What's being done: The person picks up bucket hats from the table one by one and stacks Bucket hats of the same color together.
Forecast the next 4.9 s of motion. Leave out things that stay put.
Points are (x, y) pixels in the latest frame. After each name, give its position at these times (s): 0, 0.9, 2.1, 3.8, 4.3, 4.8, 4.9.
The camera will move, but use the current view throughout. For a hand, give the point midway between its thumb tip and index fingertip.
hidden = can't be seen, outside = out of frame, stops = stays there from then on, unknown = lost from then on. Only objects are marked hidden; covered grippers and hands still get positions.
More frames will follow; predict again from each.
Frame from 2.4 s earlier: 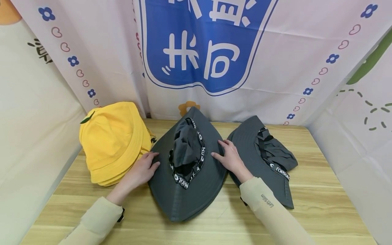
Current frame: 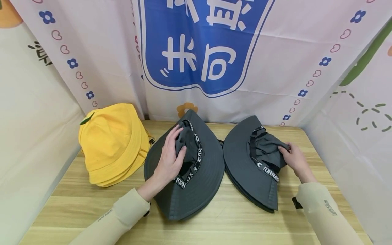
dark gray bucket hat with lettered band: (256, 157) (250, 138) (239, 134) (206, 130) (183, 141) (181, 147) (182, 148)
left hand: (179, 137) (182, 138) (195, 133) (165, 121) (140, 132) (140, 144) (141, 145)
right hand: (275, 146) (271, 116) (264, 111) unknown

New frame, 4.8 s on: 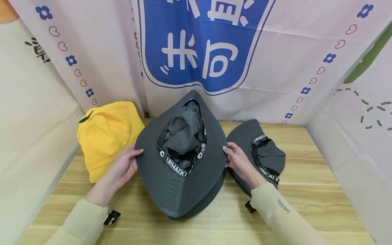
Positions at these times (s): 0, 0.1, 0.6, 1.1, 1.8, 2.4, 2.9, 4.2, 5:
dark gray bucket hat with lettered band: (182, 146) (182, 147) (182, 151) (185, 154) (185, 155) (185, 155) (188, 155) (191, 158) (191, 158)
left hand: (140, 143) (141, 144) (143, 148) (144, 152) (151, 155) (174, 139) (184, 136) stops
right hand: (217, 146) (217, 147) (216, 149) (215, 153) (214, 153) (214, 153) (219, 150) (277, 153) (280, 146)

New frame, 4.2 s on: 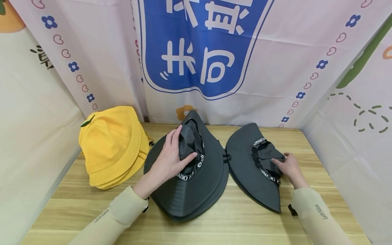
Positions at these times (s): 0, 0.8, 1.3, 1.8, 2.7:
dark gray bucket hat with lettered band: (258, 163) (260, 160) (273, 150) (270, 136) (251, 120)
left hand: (184, 139) (186, 139) (190, 140) (192, 140) (199, 137)
right hand: (275, 156) (277, 149) (284, 134) (285, 122) (273, 111)

